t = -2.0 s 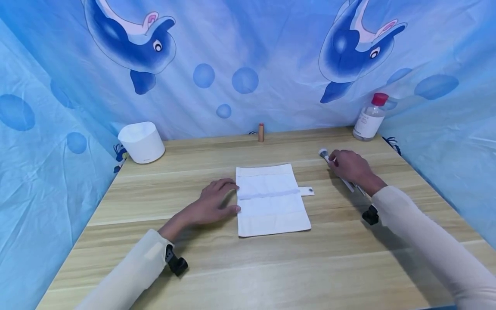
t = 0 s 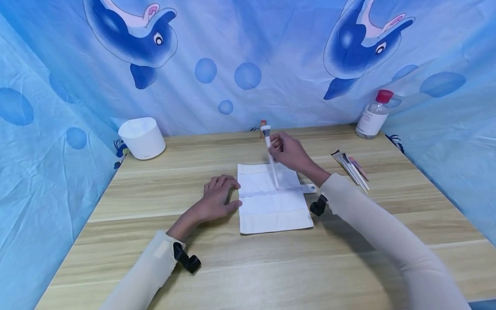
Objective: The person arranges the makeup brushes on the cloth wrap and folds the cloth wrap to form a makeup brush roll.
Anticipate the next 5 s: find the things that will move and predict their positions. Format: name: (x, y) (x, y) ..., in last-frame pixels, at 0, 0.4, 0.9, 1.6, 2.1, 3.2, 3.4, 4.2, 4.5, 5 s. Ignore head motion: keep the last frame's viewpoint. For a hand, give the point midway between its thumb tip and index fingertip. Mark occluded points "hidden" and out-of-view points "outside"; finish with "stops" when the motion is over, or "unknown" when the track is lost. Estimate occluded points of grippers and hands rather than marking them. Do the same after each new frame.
white brush with round gray head: (271, 158) (253, 159) (247, 168) (248, 183) (247, 191) stops
wide flat brush with silver handle: (345, 167) (345, 167) (345, 167) (345, 167) (345, 167) (345, 167) (345, 167) (339, 168) (332, 166) (303, 154)
right hand: (265, 144) (249, 147) (244, 152) (244, 166) (241, 176) (325, 147) (341, 157) (333, 168) (325, 162) (296, 141)

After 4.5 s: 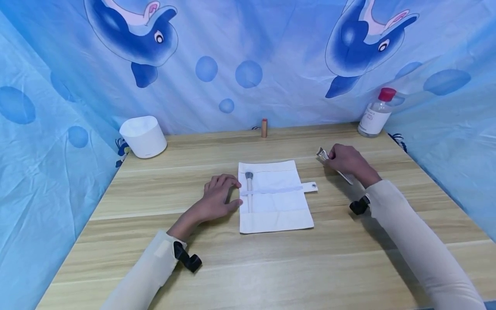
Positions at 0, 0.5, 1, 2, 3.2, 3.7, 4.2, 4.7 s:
wide flat brush with silver handle: (333, 165) (304, 152) (269, 158) (263, 176) (262, 195) stops
right hand: (326, 161) (298, 140) (268, 144) (259, 162) (258, 180) (292, 153) (339, 151) (343, 167)

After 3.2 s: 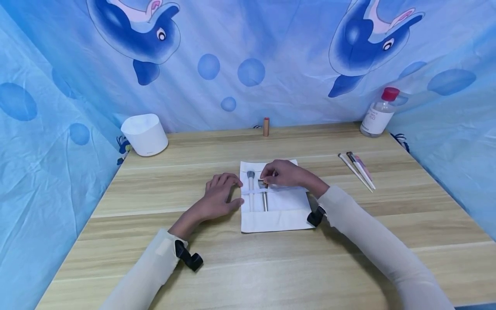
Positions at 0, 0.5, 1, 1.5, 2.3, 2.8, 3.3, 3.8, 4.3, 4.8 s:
slim white brush with small tip: (355, 172) (355, 172) (355, 172) (353, 173) (337, 161) (325, 157) (301, 157) (282, 156) (274, 166) (272, 178)
right hand: (260, 179) (295, 152) (341, 151) (346, 167) (331, 151) (319, 145) (295, 145) (279, 145) (271, 156) (268, 165)

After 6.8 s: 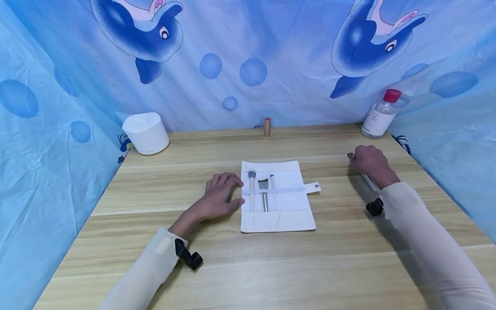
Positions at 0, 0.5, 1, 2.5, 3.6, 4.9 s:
slim white brush with dark ferrule: (361, 171) (357, 173) (340, 164) (288, 160) (282, 185) (284, 196)
right hand: (353, 164) (352, 168) (336, 156) (285, 148) (275, 169) (278, 181)

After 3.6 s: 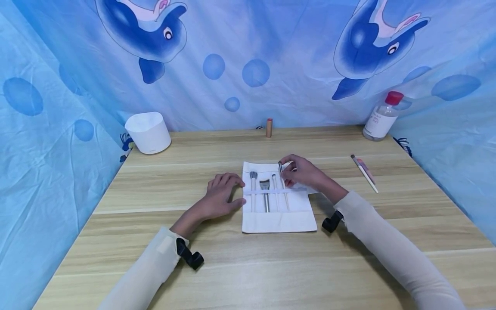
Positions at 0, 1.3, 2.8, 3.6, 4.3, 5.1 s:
slim white brush with dark ferrule: (284, 185) (286, 196) stops
slim white brush with brown tip: (364, 173) (364, 173) (363, 174) (364, 172) (345, 158) (307, 156)
right hand: (277, 169) (279, 181) (356, 170) (358, 170) (339, 147) (303, 139)

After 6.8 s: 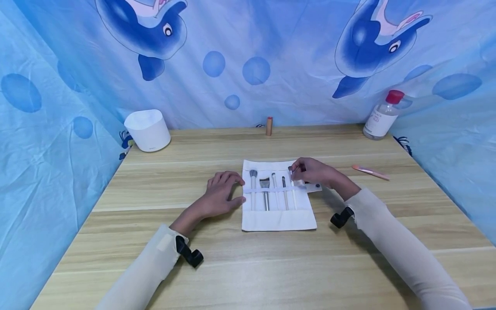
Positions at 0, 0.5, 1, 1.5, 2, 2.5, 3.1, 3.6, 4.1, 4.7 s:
pink brush with orange bristles: (370, 172) (370, 172) (370, 172) (370, 172) (370, 173) (355, 167) (324, 160) (302, 165) (298, 169) (300, 186)
right hand: (289, 175) (291, 182) (321, 159) (359, 164) (361, 172) (344, 162) (315, 151) (297, 153) (294, 157) (295, 172)

